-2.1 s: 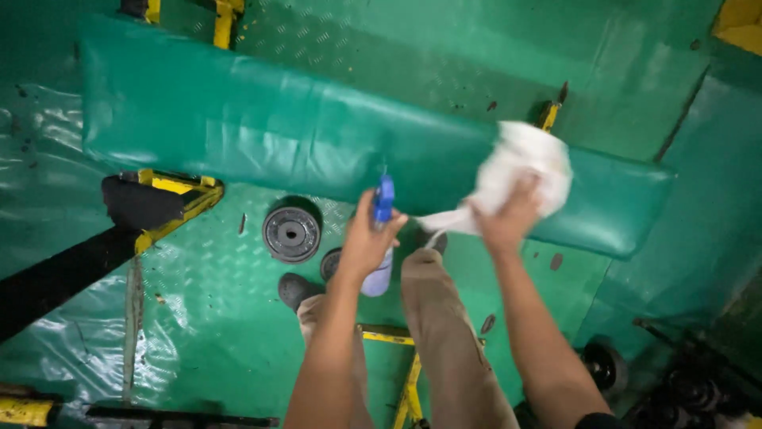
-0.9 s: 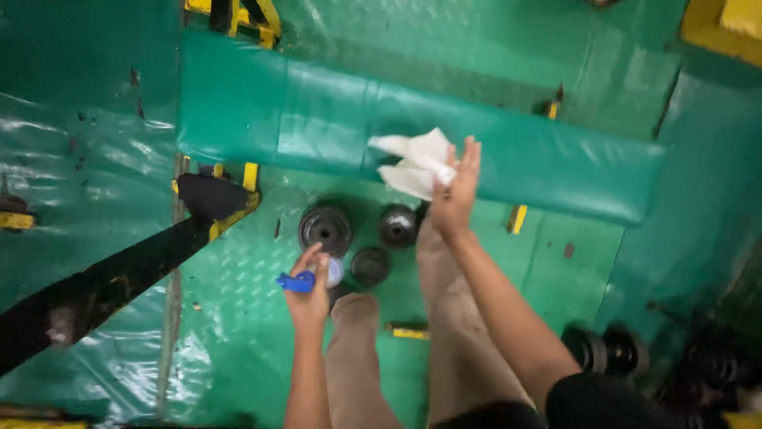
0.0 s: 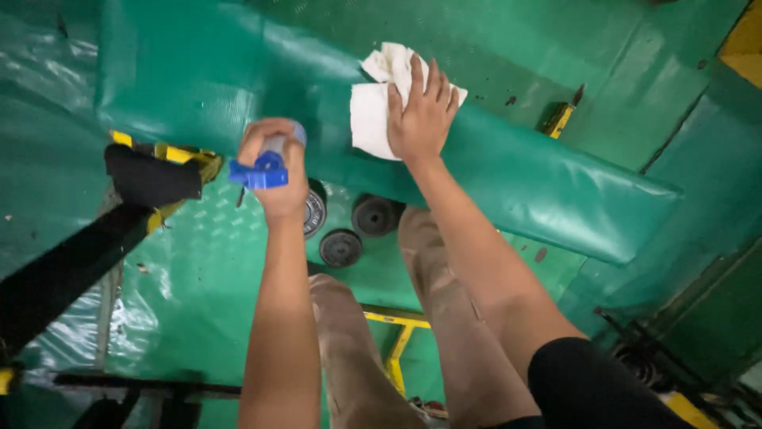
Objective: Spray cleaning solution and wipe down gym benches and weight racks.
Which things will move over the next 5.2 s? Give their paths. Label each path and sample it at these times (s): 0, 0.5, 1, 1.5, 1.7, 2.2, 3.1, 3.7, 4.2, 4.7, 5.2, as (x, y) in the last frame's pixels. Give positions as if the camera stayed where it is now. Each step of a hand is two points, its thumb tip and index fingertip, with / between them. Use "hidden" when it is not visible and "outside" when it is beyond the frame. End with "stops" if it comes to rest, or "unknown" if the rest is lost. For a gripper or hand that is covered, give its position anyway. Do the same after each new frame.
spray bottle with blue nozzle: (272, 158) (333, 193) (543, 211) (536, 212) (535, 214) (532, 214) (545, 200) (536, 185) (531, 182) (548, 196) (555, 260)
white cloth: (396, 101) (397, 178) (391, 167) (297, 124) (233, 97) (158, 54) (424, 115) (423, 113) (426, 189) (451, 178) (406, 239)
left hand: (290, 142)/(288, 135) (345, 180)/(333, 144) (416, 164)/(417, 177) (345, 108)/(258, 116) (304, 92)/(205, 92) (213, 49)/(136, 14) (467, 118)/(434, 87) (460, 124)/(434, 90) (455, 193)/(431, 167) (476, 190)/(463, 160) (401, 241)/(400, 221)
right hand: (388, 94)/(415, 62) (369, 222)/(397, 167) (511, 200)/(537, 190) (505, 201)/(531, 188) (508, 204)/(533, 190) (507, 199)/(531, 188) (531, 197)/(531, 193) (533, 176)/(524, 181) (530, 169)/(520, 173) (562, 175)/(540, 171) (536, 260)/(545, 224)

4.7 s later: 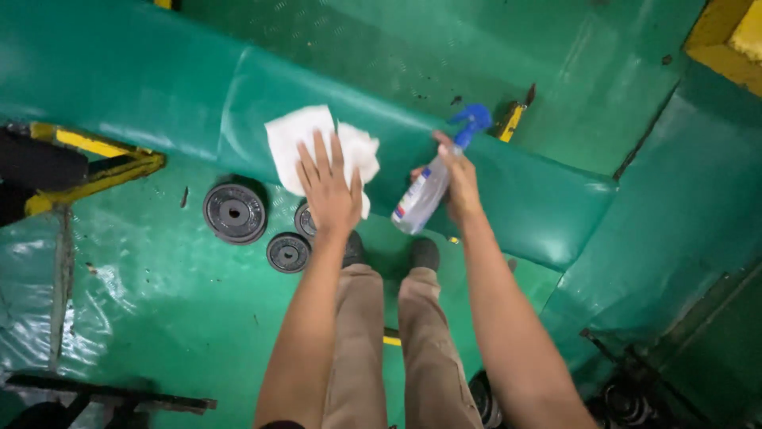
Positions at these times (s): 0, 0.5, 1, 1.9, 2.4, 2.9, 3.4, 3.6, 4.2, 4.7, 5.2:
spray bottle with blue nozzle: (437, 175) (429, 239) (433, 228) (485, 219) (485, 222) (480, 221) (481, 225) (482, 227) (480, 226) (485, 230) (449, 276)
white cloth: (321, 153) (293, 223) (253, 124) (337, 97) (355, 114) (409, 197) (405, 190) (379, 181) (393, 209) (445, 184) (464, 214)
left hand: (356, 167)/(331, 133) (283, 223)/(290, 204) (282, 127)/(253, 97) (374, 97)/(354, 73) (391, 130)/(368, 88) (437, 213)/(423, 177) (427, 206)/(416, 168) (404, 202)/(389, 163) (420, 221)/(404, 191) (480, 209)/(467, 170) (463, 273)/(463, 247)
right hand: (443, 149)/(433, 149) (406, 239)/(417, 199) (413, 221)/(426, 183) (497, 187)/(477, 186) (496, 189)/(478, 190) (491, 189)/(474, 193) (492, 190)/(475, 194) (493, 191)/(476, 195) (493, 192)/(477, 195) (496, 201)/(483, 203) (504, 262)/(471, 248)

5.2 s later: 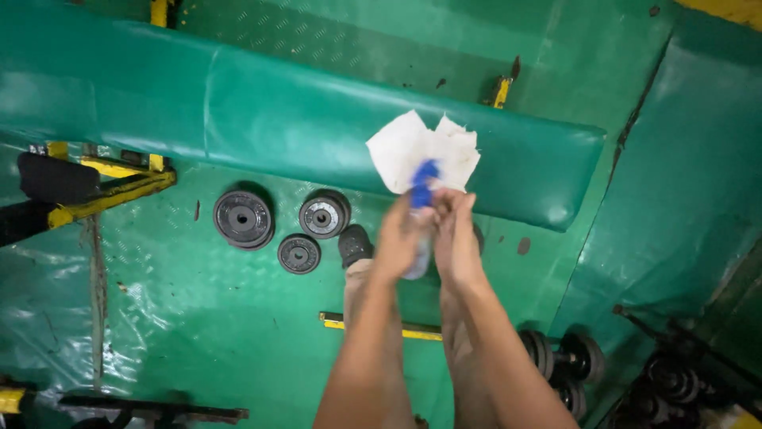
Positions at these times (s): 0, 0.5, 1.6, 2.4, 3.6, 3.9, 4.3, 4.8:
spray bottle with blue nozzle: (420, 218) (362, 227) (384, 205) (331, 150) (328, 164) (354, 180) (358, 173) (363, 181)
white cloth: (424, 153) (458, 172) (460, 178) (438, 160) (427, 146) (510, 156) (447, 189) (478, 120)
left hand: (431, 210)/(430, 187) (380, 224)/(363, 175) (407, 187)/(397, 169) (332, 100)/(337, 129) (338, 132)/(342, 139) (352, 129)/(359, 147) (346, 120)/(365, 158) (339, 120)/(367, 159)
right hand: (472, 197)/(442, 191) (423, 173)/(459, 140) (441, 186)/(461, 158) (411, 173)/(420, 140) (408, 161)/(413, 129) (486, 159)/(518, 134) (432, 210)/(419, 180) (455, 121)/(467, 88)

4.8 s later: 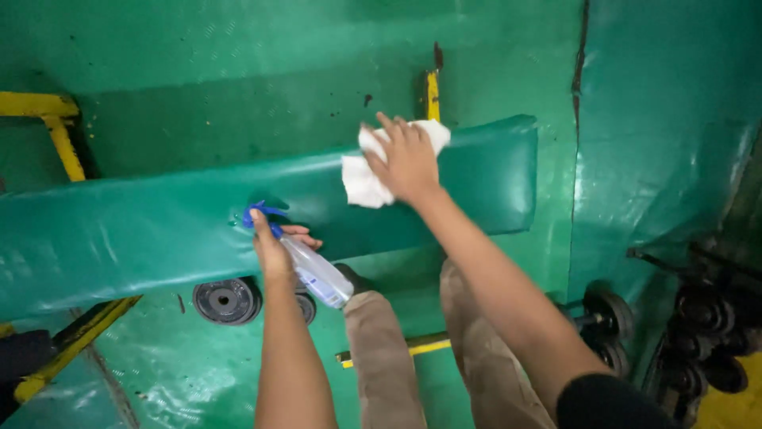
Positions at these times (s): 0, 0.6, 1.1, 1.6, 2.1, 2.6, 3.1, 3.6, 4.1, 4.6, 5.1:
spray bottle with blue nozzle: (300, 259) (404, 282) (451, 288) (408, 276) (359, 258) (352, 254) (348, 252) (347, 250) (380, 262) (403, 288) (376, 350)
white cloth: (391, 160) (537, 241) (538, 254) (495, 213) (382, 169) (458, 192) (397, 205) (408, 181) (493, 139) (430, 186) (278, 225)
left hand: (249, 212)/(300, 231) (406, 256)/(399, 244) (462, 234)/(448, 240) (405, 224)/(401, 224) (336, 203)/(349, 224) (332, 201)/(343, 221) (328, 196)/(338, 217) (322, 197)/(334, 214) (347, 220)/(353, 226) (359, 265)/(366, 257) (346, 349)/(355, 328)
right hand: (370, 166)/(369, 129) (551, 235)/(553, 217) (559, 256)/(565, 234) (449, 262)/(460, 224) (362, 183)/(365, 132) (423, 218)/(457, 178) (401, 229)/(389, 196) (391, 186)/(392, 154) (488, 118)/(499, 90) (422, 243)/(405, 201) (271, 252)/(228, 232)

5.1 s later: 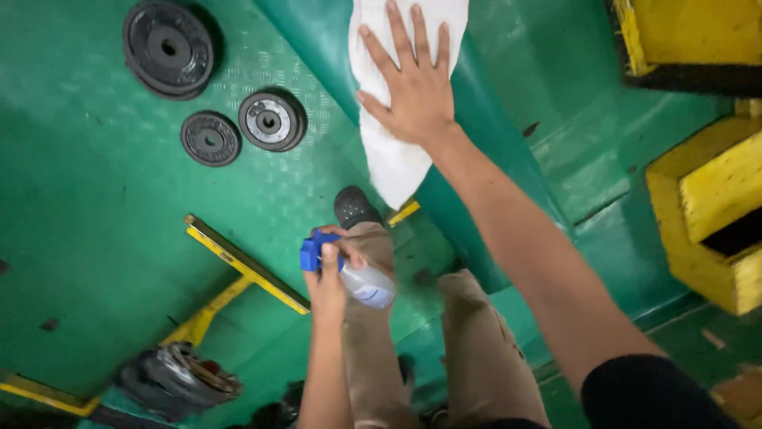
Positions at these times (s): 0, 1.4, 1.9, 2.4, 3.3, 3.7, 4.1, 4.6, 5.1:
spray bottle with blue nozzle: (350, 273) (384, 242) (313, 240) (377, 235) (342, 140) (341, 133) (341, 133) (344, 132) (334, 128)
white cloth: (402, 89) (449, 145) (322, 10) (503, 229) outside outside (412, 59) outside (471, 130)
left hand: (331, 245)/(344, 236) (403, 204)/(388, 193) (331, 217)/(323, 233) (381, 215)/(372, 220) (332, 116)/(334, 130) (335, 109)/(342, 126) (333, 113)/(337, 126) (337, 114)/(337, 128) (331, 108)/(342, 124)
right hand: (360, 96)/(365, 31) (410, 177)/(413, 134) outside (480, 262)/(480, 232) outside (357, 51)/outside (392, 106)/(373, 64) outside (465, 144)/(468, 101)

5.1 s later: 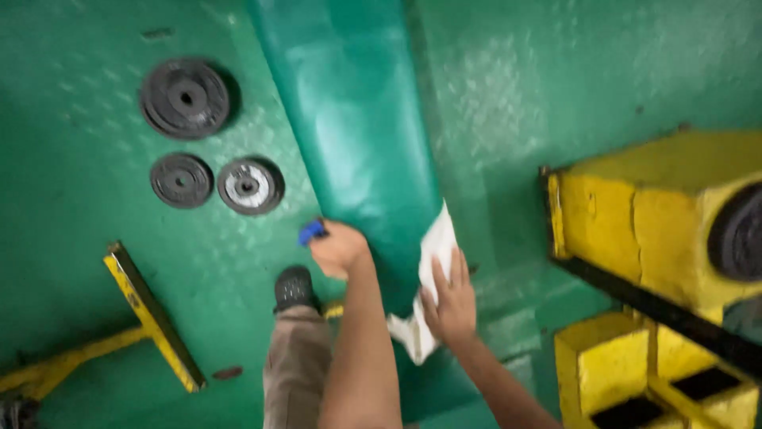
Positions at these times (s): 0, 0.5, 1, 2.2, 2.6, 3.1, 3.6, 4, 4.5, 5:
spray bottle with blue nozzle: (316, 234) (309, 225) (316, 238) (332, 288) (341, 306) (339, 303) (338, 295) (333, 290) (338, 399) outside
white cloth: (431, 280) (437, 356) (386, 213) (436, 369) (408, 208) (390, 132) (443, 348) (447, 379) (454, 361) (481, 359)
left hand: (320, 218)/(323, 231) (316, 208)/(321, 223) (316, 217)/(317, 223) (335, 274)/(331, 274) (340, 287)/(337, 288) (338, 284)/(341, 286) (339, 279)/(335, 280) (335, 275)/(332, 274) (353, 409)/(329, 365) (458, 407)/(468, 360)
right hand: (423, 289)/(435, 256) (407, 391)/(407, 364) (368, 240)/(357, 207) (425, 409)/(417, 385) (392, 195)/(392, 160) (412, 80)/(425, 55) (419, 383)/(420, 354) (456, 377)/(465, 358) outside/(382, 386) outside

